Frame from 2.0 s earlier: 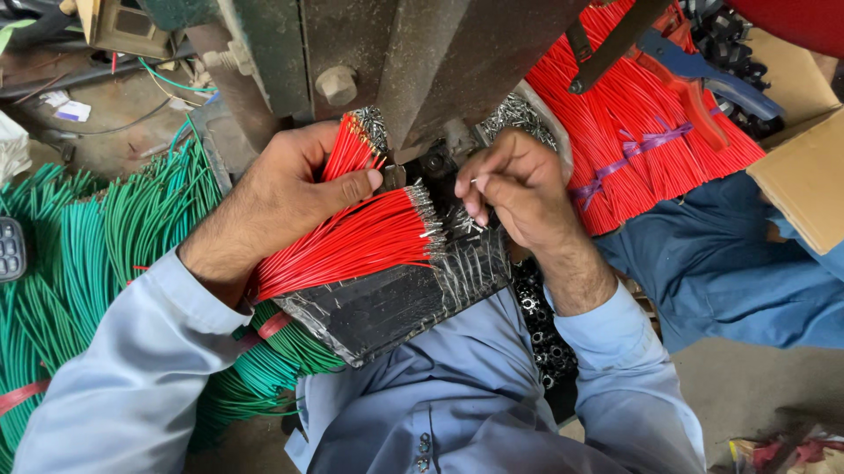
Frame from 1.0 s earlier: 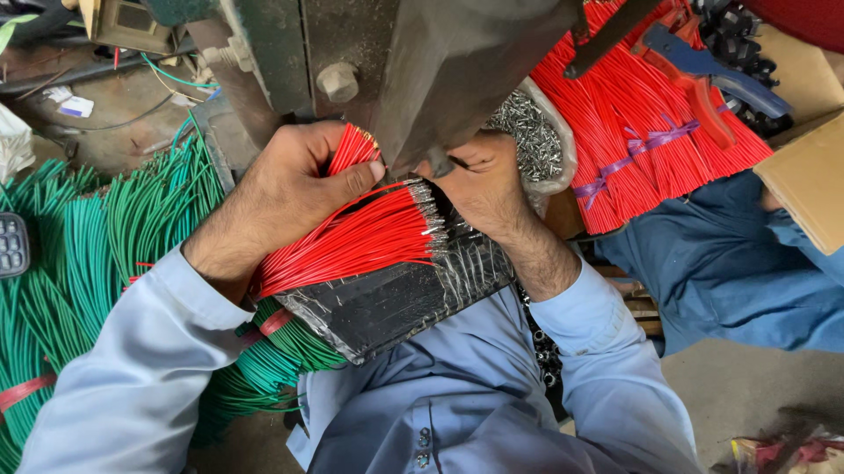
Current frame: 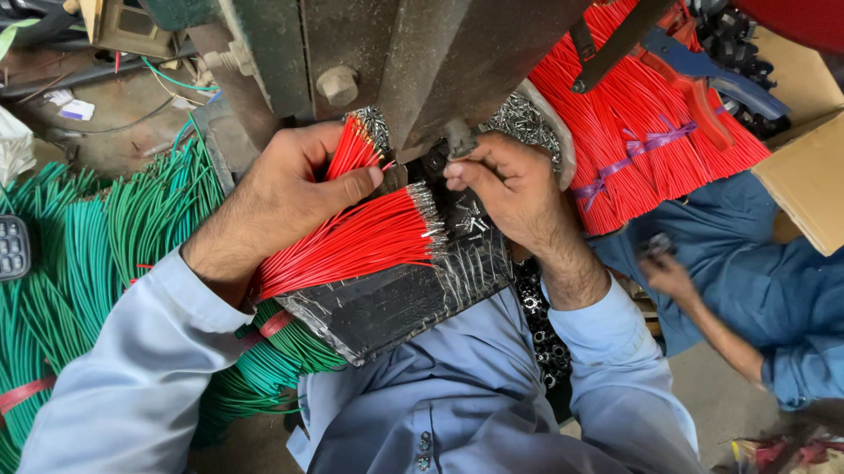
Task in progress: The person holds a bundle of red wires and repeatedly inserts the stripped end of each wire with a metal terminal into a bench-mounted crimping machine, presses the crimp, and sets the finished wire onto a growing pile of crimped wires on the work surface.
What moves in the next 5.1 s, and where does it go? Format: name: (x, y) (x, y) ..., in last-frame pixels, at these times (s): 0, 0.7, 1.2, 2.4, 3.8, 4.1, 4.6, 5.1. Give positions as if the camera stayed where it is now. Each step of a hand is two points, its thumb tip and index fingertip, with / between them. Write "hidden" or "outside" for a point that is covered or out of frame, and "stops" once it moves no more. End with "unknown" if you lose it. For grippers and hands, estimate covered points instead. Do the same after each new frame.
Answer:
right hand: (459, 164)/(455, 163) (419, 166)/(421, 168) (466, 206)/(464, 188) (416, 164)/(420, 169) (423, 161)/(420, 161) (415, 166)/(420, 168) (416, 171)/(415, 167) (466, 196)/(461, 189)

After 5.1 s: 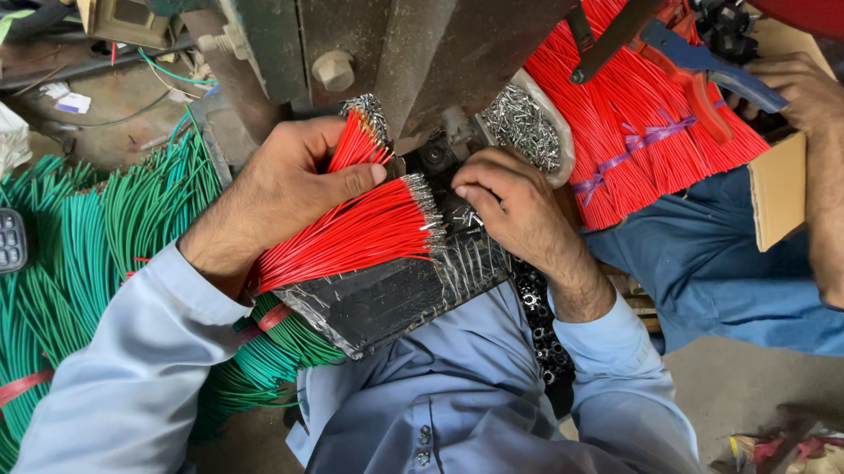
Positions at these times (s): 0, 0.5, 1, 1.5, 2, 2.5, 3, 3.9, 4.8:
right hand: (464, 188)/(459, 181) (422, 154)/(420, 152) (413, 157)/(414, 155) (487, 191)/(478, 182) (474, 196)/(474, 188) (464, 209)/(465, 197) (439, 157)/(432, 151) (412, 162)/(412, 157) (449, 154)/(443, 148)

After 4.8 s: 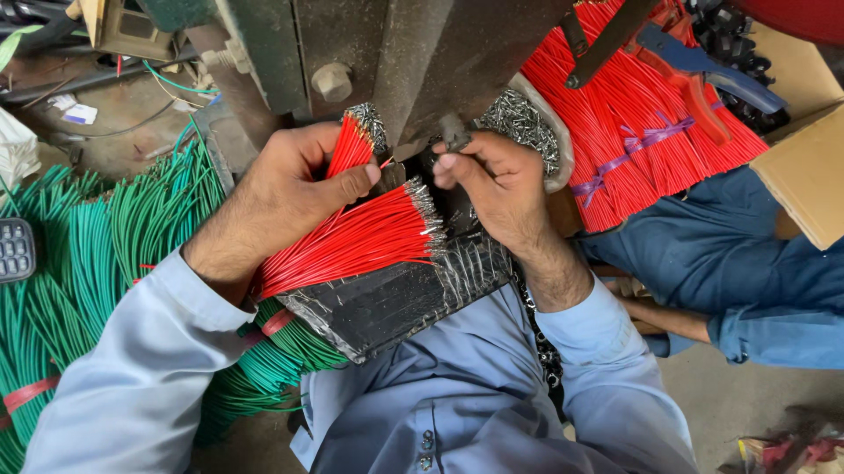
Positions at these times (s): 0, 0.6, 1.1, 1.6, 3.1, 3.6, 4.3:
small metal terminal: hidden hidden hidden hidden hidden (464, 214) (398, 161)
left hand: (374, 175)/(374, 174) (373, 169)/(373, 170) (384, 191)/(377, 180) (379, 179)/(374, 175) (380, 183)/(378, 175) (377, 180)/(375, 174) (367, 167)/(372, 168)
right hand: (449, 159)/(443, 153) (411, 163)/(417, 166) (455, 190)/(446, 184) (475, 217)/(477, 208) (431, 184)/(421, 176) (471, 217)/(471, 208) (416, 159)/(420, 158)

